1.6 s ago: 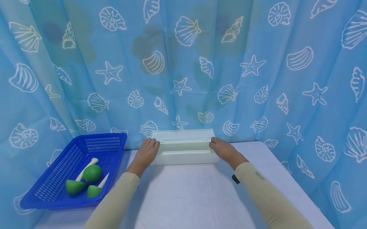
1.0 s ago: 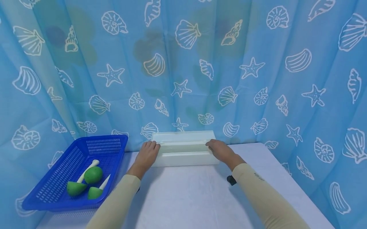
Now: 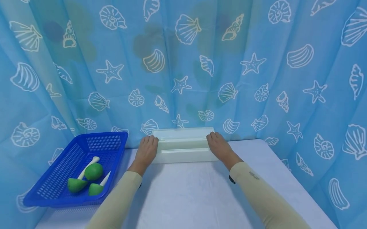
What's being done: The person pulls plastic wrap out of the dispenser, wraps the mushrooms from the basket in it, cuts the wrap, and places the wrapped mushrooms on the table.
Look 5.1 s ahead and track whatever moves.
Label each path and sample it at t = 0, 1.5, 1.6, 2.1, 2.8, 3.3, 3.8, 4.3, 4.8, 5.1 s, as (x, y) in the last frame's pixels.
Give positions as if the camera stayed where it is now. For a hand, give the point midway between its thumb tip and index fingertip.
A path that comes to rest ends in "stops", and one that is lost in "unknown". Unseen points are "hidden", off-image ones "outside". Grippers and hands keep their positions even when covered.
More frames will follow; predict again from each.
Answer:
clear plastic wrap sheet: (183, 141) (183, 137) (183, 137) (183, 135) (183, 132) (183, 129) stops
left hand: (159, 141) (156, 130) (157, 129) (157, 125) (155, 119) (155, 114) (156, 114) (155, 109) stops
right hand: (214, 139) (214, 130) (214, 130) (216, 128) (215, 121) (216, 117) (216, 119) (217, 117) (217, 117) (218, 113)

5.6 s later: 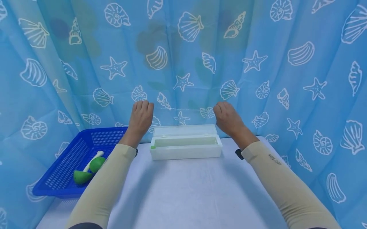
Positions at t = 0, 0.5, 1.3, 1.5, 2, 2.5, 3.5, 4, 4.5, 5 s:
clear plastic wrap sheet: (185, 123) (185, 121) (186, 121) (185, 126) (187, 144) (188, 166) (188, 175) stops
left hand: (155, 107) (154, 101) (152, 101) (150, 110) (151, 151) (156, 188) (165, 214) (161, 205) (148, 172) (121, 151)
right hand: (218, 111) (222, 105) (223, 105) (224, 115) (226, 154) (229, 188) (222, 206) (220, 197) (223, 157) (222, 136)

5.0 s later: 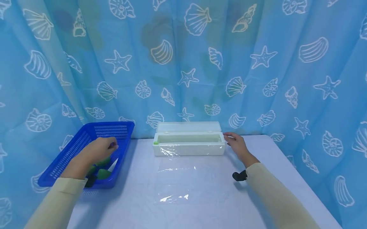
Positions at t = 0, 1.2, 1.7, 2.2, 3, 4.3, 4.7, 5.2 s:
green-capped mushroom with white stem: (91, 170) (91, 170) (91, 170) (91, 170) (94, 164) (84, 153) (94, 149) (104, 148)

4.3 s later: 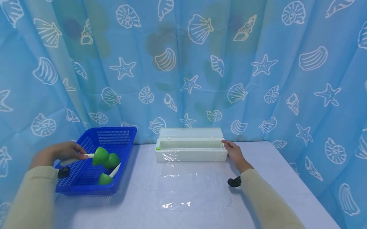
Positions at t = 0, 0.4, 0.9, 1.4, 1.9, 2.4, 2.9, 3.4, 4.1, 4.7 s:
green-capped mushroom with white stem: (92, 156) (101, 151) (111, 151) (124, 147) (151, 151) (176, 165) (192, 177) (199, 182) (201, 184) (201, 186)
left hand: (95, 155) (104, 153) (115, 151) (128, 147) (153, 152) (177, 165) (192, 175) (199, 180) stops

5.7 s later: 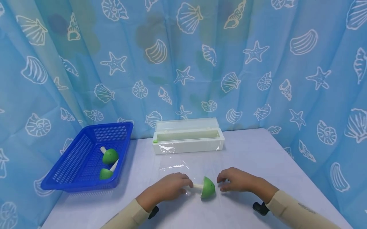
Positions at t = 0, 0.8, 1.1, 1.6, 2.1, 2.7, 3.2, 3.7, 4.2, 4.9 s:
green-capped mushroom with white stem: (200, 187) (198, 175) (198, 178) (197, 176) (197, 173) stops
left hand: (192, 187) (192, 175) (192, 177) (191, 175) (190, 175) (192, 184) (177, 186) (173, 175) (175, 168) (176, 168)
right hand: (220, 184) (220, 189) (219, 190) (220, 190) (220, 190) (218, 183) (218, 179) (216, 176) (215, 173) (213, 166)

